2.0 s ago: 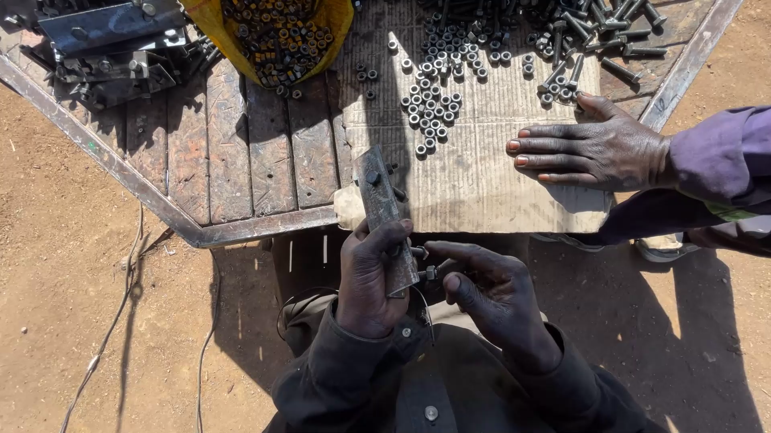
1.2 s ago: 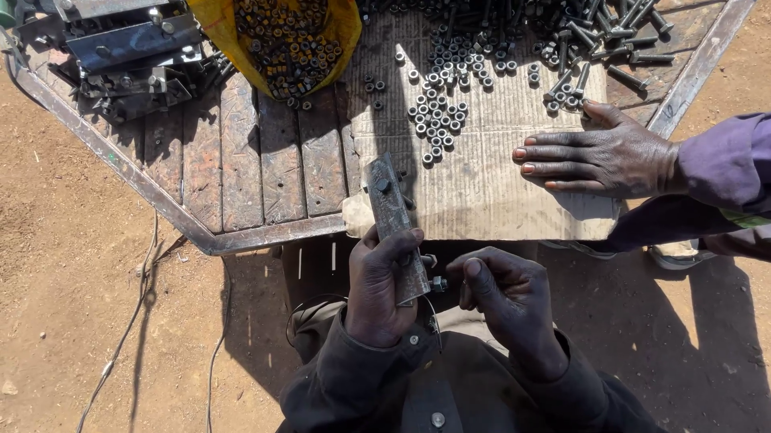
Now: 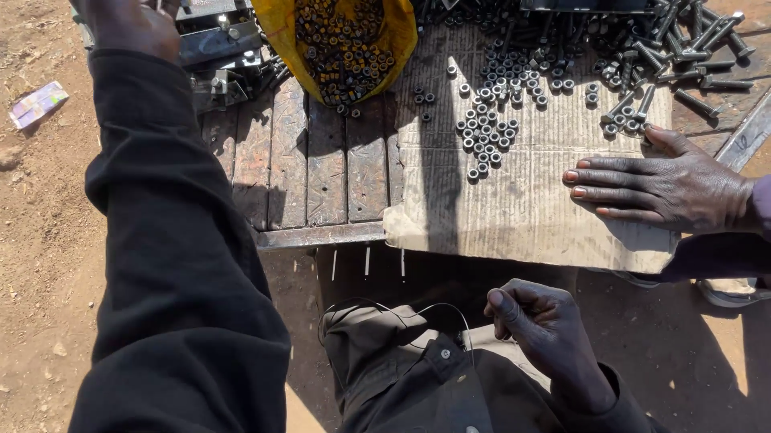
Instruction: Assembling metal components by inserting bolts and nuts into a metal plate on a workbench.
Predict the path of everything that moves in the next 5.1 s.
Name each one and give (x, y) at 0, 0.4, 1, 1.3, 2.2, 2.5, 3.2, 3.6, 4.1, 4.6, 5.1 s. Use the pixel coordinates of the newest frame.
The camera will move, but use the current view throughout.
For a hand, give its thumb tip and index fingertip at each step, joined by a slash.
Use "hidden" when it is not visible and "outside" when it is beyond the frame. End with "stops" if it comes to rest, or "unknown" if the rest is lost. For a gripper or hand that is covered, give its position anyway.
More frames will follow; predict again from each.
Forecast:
steel angle bracket with bolts: (289, 99) (193, 3) stops
rusty angle bracket with ridged marks: (584, 5) (584, 5) outside (563, 21) (457, 192) (442, 214) (435, 217) (428, 231) (431, 246) (449, 260) (468, 273)
left hand: (158, 10)/outside (372, 128)/(359, 110) (457, 156)/(455, 144) (460, 156)/(457, 146) (407, 143)/(421, 140) (407, 155)/(410, 151) (415, 183)/(428, 185) (414, 173)/(424, 190) (429, 185)/(437, 180) (427, 190)/(452, 187) (449, 202)/(472, 195)
right hand: (493, 291)/(490, 317) (524, 226)/(518, 251) outside outside (473, 155)/(460, 164) (453, 174)/(435, 179) (524, 148)/(490, 110) (508, 142)/(513, 124) (523, 140)/(528, 132) (505, 182)/(508, 191) (496, 196)/(508, 208)

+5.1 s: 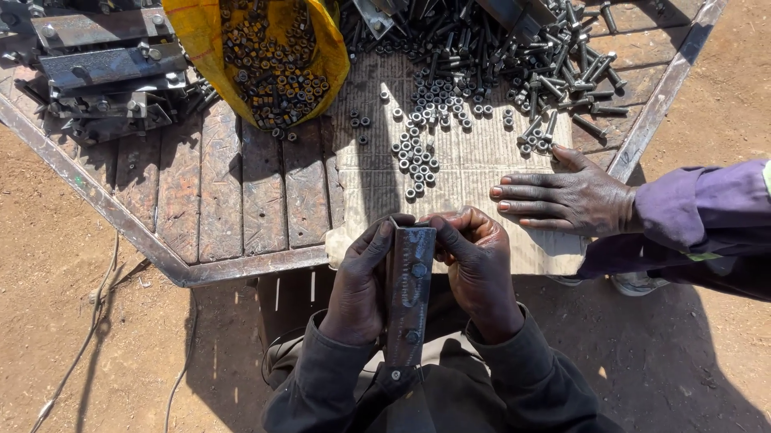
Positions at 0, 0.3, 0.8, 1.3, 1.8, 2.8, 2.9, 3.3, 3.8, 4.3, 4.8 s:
rusty angle bracket with ridged marks: (408, 295) (412, 298) (407, 294) (407, 298) (401, 300) (397, 302) (392, 294) (378, 297) (388, 312) (396, 313) (395, 321)
dark hex bolt: hidden hidden hidden hidden hidden hidden hidden (415, 348) (429, 365) (438, 365) (435, 373)
steel hex nut: (432, 217) (431, 220) (429, 224) (429, 229) (422, 231) (409, 230) (398, 224) (389, 226) (404, 236) (410, 238) (415, 243)
steel hex nut: hidden hidden hidden hidden hidden (462, 250) (447, 237) (429, 259) (425, 265) (435, 265) (438, 272)
left hand: (388, 226)/(409, 218) (397, 231)/(416, 223) (385, 222)/(408, 217) (380, 231)/(405, 230) (376, 227)/(403, 236) (374, 226)/(397, 231) (362, 220)/(390, 231) (386, 248)/(385, 253) (400, 267)/(392, 260) (401, 285)/(399, 269) (389, 286)/(395, 263)
right hand: (431, 218)/(443, 229) (438, 212)/(433, 228) (438, 214)/(424, 223) (452, 222)/(430, 244) (447, 226)/(425, 233) (459, 212)/(439, 216) (454, 228)/(435, 215) (438, 247)/(419, 250) (425, 258)/(419, 260) (429, 238)/(411, 267) (425, 236)/(417, 294)

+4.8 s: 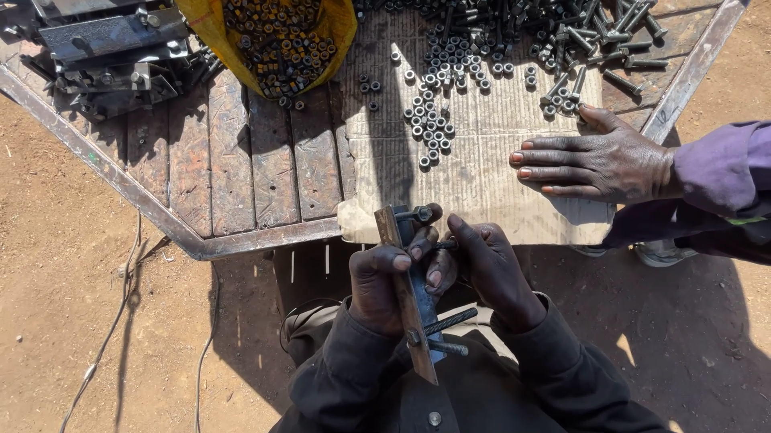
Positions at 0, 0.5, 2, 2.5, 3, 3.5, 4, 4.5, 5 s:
rusty angle bracket with ridged marks: (407, 295) (393, 284) (301, 264) (344, 256) (340, 255) (339, 247) (320, 241) (320, 244) (325, 245)
dark hex bolt: (448, 348) hidden hidden (410, 288) (370, 292) (333, 304) (371, 284) hidden hidden
steel hex nut: (428, 214) (398, 202) hidden hidden hidden hidden hidden hidden hidden
steel hex nut: (452, 244) (437, 232) hidden hidden hidden hidden hidden hidden hidden
left hand: (400, 260)/(407, 236) (381, 244)/(388, 227) (287, 247)/(273, 227) (335, 248)/(315, 227) (334, 244)/(315, 222) (309, 249)/(317, 230) (299, 227)/(322, 219) (298, 230)/(326, 231) (298, 226)/(333, 231)
right hand: (439, 206)/(430, 267) (460, 211)/(434, 240) (396, 290)/(391, 285) (383, 301)/(394, 284) (371, 297)/(360, 272) (413, 175)/(416, 168) (379, 283)/(375, 267) (378, 286)/(377, 272) (377, 291)/(376, 277)

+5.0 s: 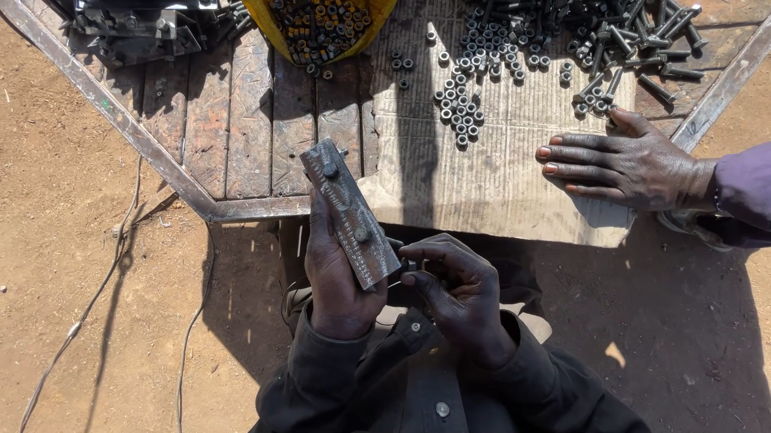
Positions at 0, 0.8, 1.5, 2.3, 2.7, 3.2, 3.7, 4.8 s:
rusty angle bracket with ridged marks: (351, 215) (361, 221) (355, 217) (357, 218) (361, 222) (363, 223) stops
left hand: (326, 193)/(360, 202) (335, 196)/(369, 216) (327, 194)/(360, 202) (329, 192)/(369, 205) (357, 196)/(370, 214) (363, 200)/(366, 216) (366, 201)/(372, 218) (359, 196)/(381, 213)
right hand: (400, 267)/(401, 253) (422, 249)/(422, 285) (431, 254)/(414, 283) (426, 256)/(412, 272) (429, 258)/(418, 289) (428, 253)/(422, 298) (422, 255)/(415, 287) (458, 224)/(453, 233)

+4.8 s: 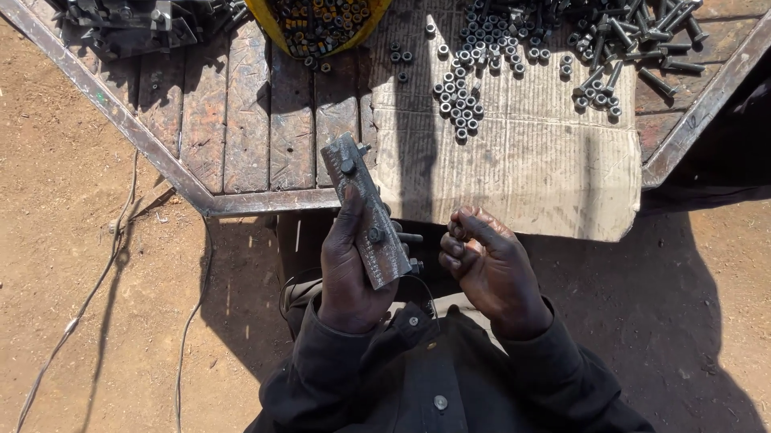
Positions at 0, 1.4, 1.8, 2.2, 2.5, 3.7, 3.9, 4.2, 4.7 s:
rusty angle bracket with ridged marks: (365, 213) (364, 223) (359, 219) (366, 221) (374, 225) (379, 226) (354, 221) stops
steel hex nut: (363, 149) (366, 149) (358, 141) (367, 142) (380, 144) (389, 147) (361, 139) stops
steel hex nut: hidden (388, 191) (382, 184) (391, 184) (401, 188) (412, 190) (390, 181) stops
steel hex nut: (416, 266) (422, 280) (419, 275) (428, 278) (436, 287) (439, 289) (417, 279) stops
steel hex nut: hidden (438, 251) (437, 244) (448, 246) (452, 257) (461, 260) (438, 249) (435, 249) (430, 255)
left hand: (356, 189)/(379, 207) (346, 205)/(380, 209) (359, 218)/(376, 196) (396, 240)/(383, 210) (411, 252)/(401, 210) (407, 246)/(403, 221) (377, 229)/(369, 227) (375, 226)/(369, 230) (376, 230)/(374, 216)
right hand: (456, 218)/(451, 227) (441, 243)/(426, 242) (437, 253)/(426, 237) (445, 249)/(436, 237) (458, 240)/(444, 277) (489, 229)/(450, 268) (475, 238)/(443, 257) (466, 242)/(431, 255) (454, 246)/(425, 253)

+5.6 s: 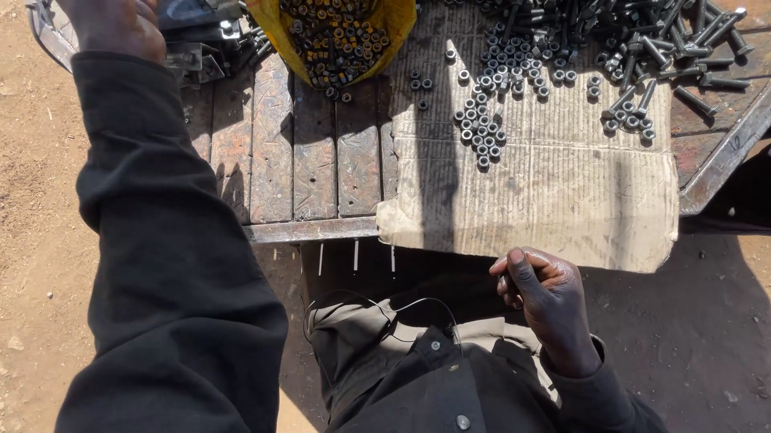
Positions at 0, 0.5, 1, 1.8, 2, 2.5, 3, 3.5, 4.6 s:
rusty angle bracket with bolts: hidden hidden hidden hidden outside outside outside (466, 46) (449, 34)
left hand: (136, 5)/outside (374, 135)/(372, 121) (388, 153)/(391, 142) (485, 44)/(490, 33) outside outside outside (445, 4)/outside outside
right hand: (513, 254)/(493, 274) (533, 173)/(536, 175) (473, 139)/(482, 125) (478, 121)/(496, 109) (480, 132)/(494, 132) (489, 132)/(489, 153) (496, 104)/(507, 105) (483, 135)/(490, 127) outside/(558, 8)

